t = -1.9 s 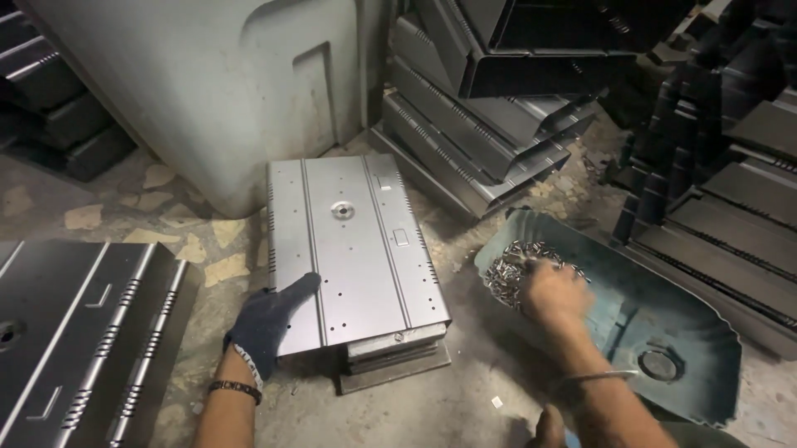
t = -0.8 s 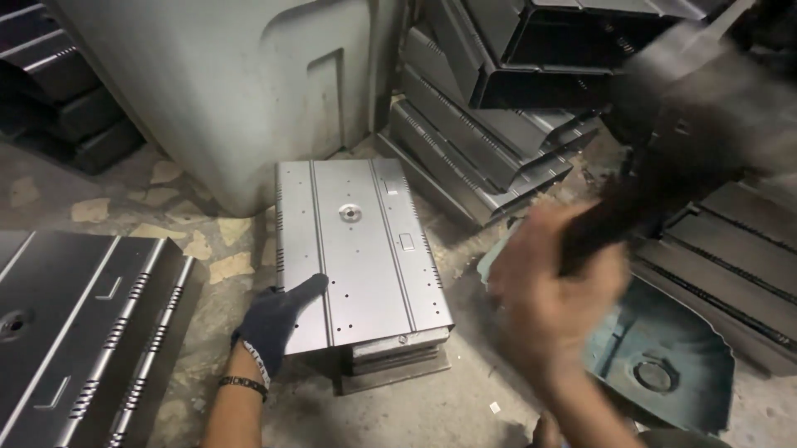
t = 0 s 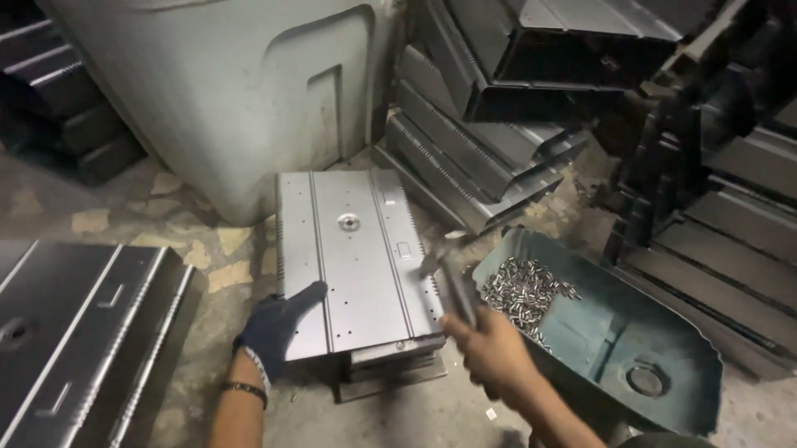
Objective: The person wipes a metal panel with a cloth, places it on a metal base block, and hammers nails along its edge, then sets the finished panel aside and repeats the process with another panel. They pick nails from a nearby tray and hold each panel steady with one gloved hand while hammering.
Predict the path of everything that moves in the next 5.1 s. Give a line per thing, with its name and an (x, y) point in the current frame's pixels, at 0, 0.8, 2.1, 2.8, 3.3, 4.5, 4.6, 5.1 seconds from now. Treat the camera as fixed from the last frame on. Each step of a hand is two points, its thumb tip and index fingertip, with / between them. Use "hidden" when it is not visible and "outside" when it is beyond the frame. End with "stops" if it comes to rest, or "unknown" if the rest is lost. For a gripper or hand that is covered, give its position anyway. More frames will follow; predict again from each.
silver vented metal panel: (356, 258) (362, 232) (362, 260) (355, 258) (357, 252) (360, 246) stops
hammer with dark handle: (456, 284) (546, 317) (546, 317) (546, 317) (546, 317) (537, 271) (524, 245) (499, 284)
left hand: (309, 305)/(320, 287) (269, 256)/(275, 258) (300, 276)/(306, 286) (313, 303)/(317, 290) (313, 290)/(307, 279) (304, 304)/(318, 284) (309, 300)/(320, 282) (315, 291)/(311, 275)
right hand: (451, 312)/(464, 323) (449, 324)/(450, 317) (470, 272)/(440, 281) (438, 306)/(423, 289) (438, 307)/(430, 287) (531, 292)/(545, 297) (513, 272)/(515, 282) (482, 329)/(494, 342)

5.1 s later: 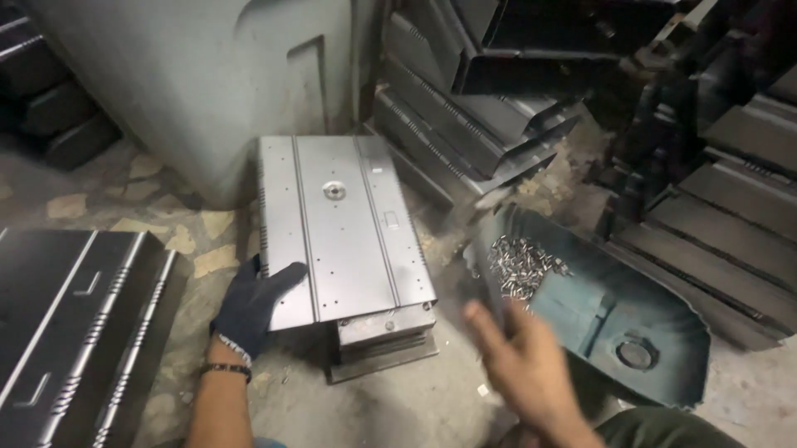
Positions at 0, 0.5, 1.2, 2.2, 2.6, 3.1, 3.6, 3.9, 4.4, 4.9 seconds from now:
silver vented metal panel: (342, 228) (337, 229) (346, 229) (343, 230) (348, 195) (349, 198) (348, 217) (356, 240) (345, 252) (349, 239)
hammer with dark handle: (488, 268) (459, 306) (489, 290) (523, 274) (527, 283) (536, 300) stops
left hand: (300, 278)/(296, 262) (292, 279)/(288, 263) (296, 284)/(299, 269) (268, 263)/(276, 260) (251, 229)/(264, 220) (294, 243)/(270, 228) (306, 274)/(287, 237) (313, 328)/(294, 270) (294, 281)/(297, 273) (317, 270)/(321, 273)
right hand: (472, 314)/(484, 327) (454, 351)/(473, 355) (478, 326)/(488, 337) (499, 304)/(490, 302) (479, 270)/(480, 269) (358, 294)/(364, 287) (449, 290)/(440, 285) (462, 263)/(433, 276) (443, 249)/(422, 273) (422, 262)/(425, 273)

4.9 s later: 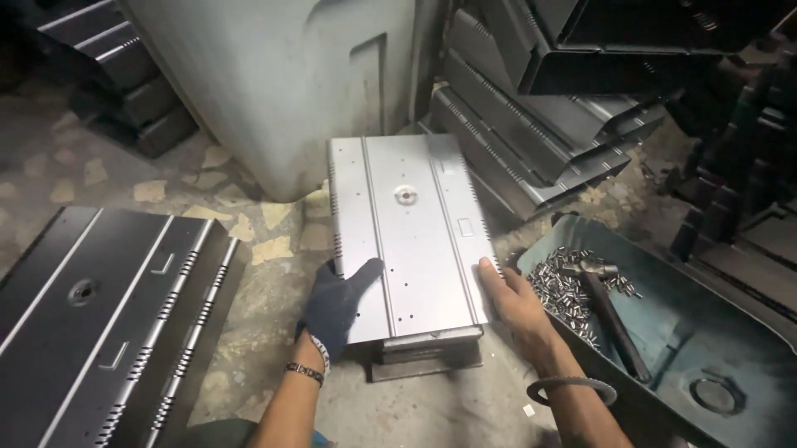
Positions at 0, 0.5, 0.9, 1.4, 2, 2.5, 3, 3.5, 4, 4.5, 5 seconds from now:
silver vented metal panel: (408, 234) (417, 238) (414, 240) (412, 242) (416, 240) (417, 241) (418, 238) (419, 244) (422, 237) (428, 250) (430, 254)
hammer with dark handle: (609, 316) (609, 316) (609, 316) (609, 316) (595, 296) (524, 221) (508, 232) (468, 310) (446, 309) (592, 271) (583, 293)
right hand: (482, 263)/(483, 274) (483, 272)/(493, 278) (481, 274)/(496, 280) (481, 274)/(492, 282) (600, 303)/(614, 300) (523, 260)/(510, 294) (510, 303)/(511, 336) (477, 353)/(490, 373) (479, 341)/(487, 342) (593, 291)/(619, 290) (544, 293)/(550, 305)

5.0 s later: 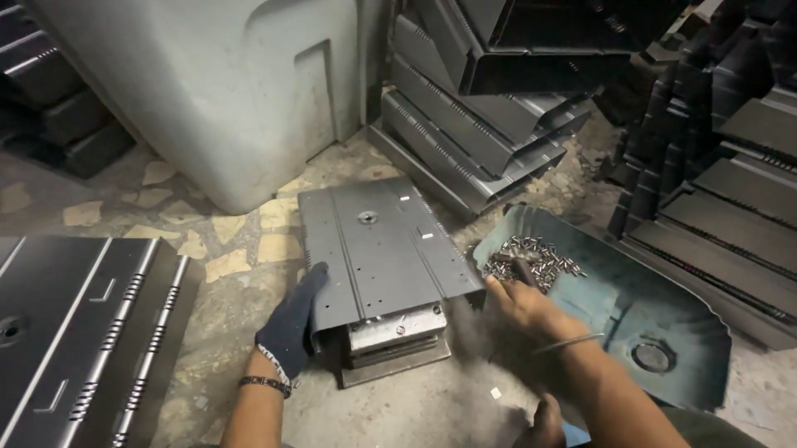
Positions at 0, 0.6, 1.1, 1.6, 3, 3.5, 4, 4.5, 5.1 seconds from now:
silver vented metal panel: (381, 249) (377, 214) (378, 199) (380, 199) (378, 204) (377, 220) (375, 240) (372, 229) (369, 174)
left hand: (323, 268)/(341, 269) (285, 244)/(298, 244) (331, 249)/(305, 223) (327, 254)/(310, 226) (342, 273)/(321, 242) (326, 284)/(329, 249) (329, 323)/(335, 273) (315, 305)/(331, 256) (312, 258)/(324, 245)
right hand: (492, 277)/(499, 289) (518, 269)/(522, 280) (402, 292)/(402, 289) (352, 288)/(361, 284) (362, 289)/(361, 281) (374, 290)/(379, 275) (451, 238)/(458, 259) (455, 227)/(446, 254) (450, 222)/(454, 211)

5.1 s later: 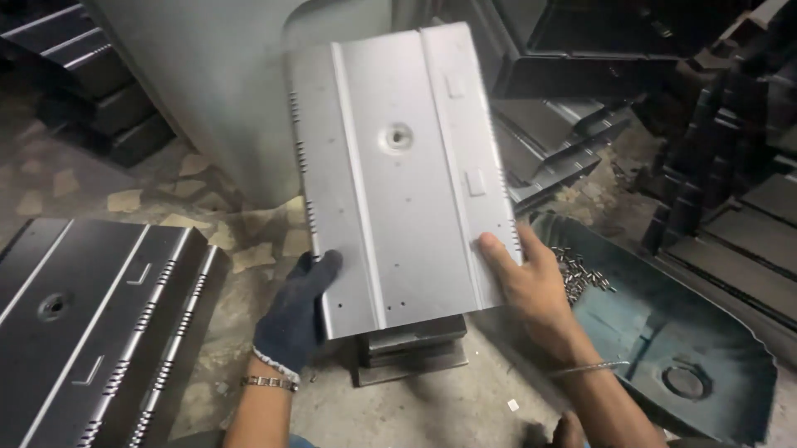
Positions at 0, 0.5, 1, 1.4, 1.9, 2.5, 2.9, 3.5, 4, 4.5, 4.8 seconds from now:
silver vented metal panel: (403, 184) (281, 188) (310, 197) (314, 196) (397, 202) (407, 245) (410, 250) (411, 251) (410, 256) (412, 250) (412, 245)
left hand: (341, 268)/(354, 255) (284, 266)/(360, 250) (283, 258)/(356, 257) (277, 255)/(348, 250) (317, 253)/(330, 251) (357, 266)/(367, 271) (367, 269)/(367, 280) (370, 270)/(366, 278) (367, 272)/(368, 273) (366, 272)/(374, 279) (368, 268)/(368, 274)
right hand: (486, 238)/(489, 225) (424, 269)/(421, 256) (393, 285)/(399, 281) (395, 285)/(398, 279) (519, 169)/(486, 200) (466, 275)/(478, 271) (468, 282)/(488, 284) (469, 282)/(489, 285) (468, 284)/(489, 288) (516, 257)/(524, 264) (567, 318)/(587, 305)

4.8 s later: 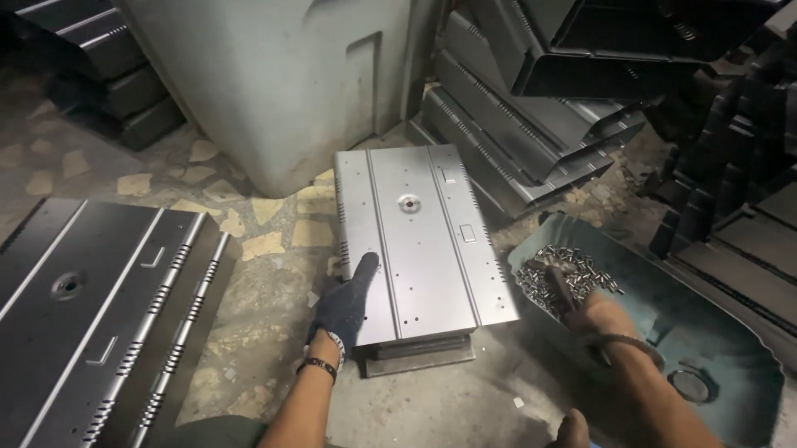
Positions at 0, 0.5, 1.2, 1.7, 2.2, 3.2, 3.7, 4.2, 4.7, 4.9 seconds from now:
silver vented metal panel: (417, 240) (416, 239) (416, 243) (416, 244) (421, 244) (420, 239) (420, 244) (419, 249) stops
hammer with dark handle: (563, 294) (561, 202) (424, 296) (430, 299) (432, 293) (458, 252) (435, 290) (556, 225) (567, 282) (566, 283)
left hand: (373, 261)/(371, 268) (376, 262)/(375, 274) (377, 261)/(371, 280) (373, 269)/(365, 292) (378, 263)/(379, 279) (370, 277)/(378, 269) (377, 265)/(372, 282) (344, 290)/(366, 265) (369, 282)/(378, 275) (372, 273)/(377, 283)
right hand: (564, 318)/(585, 306) (542, 229)/(536, 250) (439, 329)/(446, 307) (439, 337)/(451, 306) (451, 320)/(462, 281) (458, 310)/(479, 258) (447, 324)/(463, 278) (561, 252)/(573, 235) (525, 289)/(530, 293) (515, 283)/(524, 290)

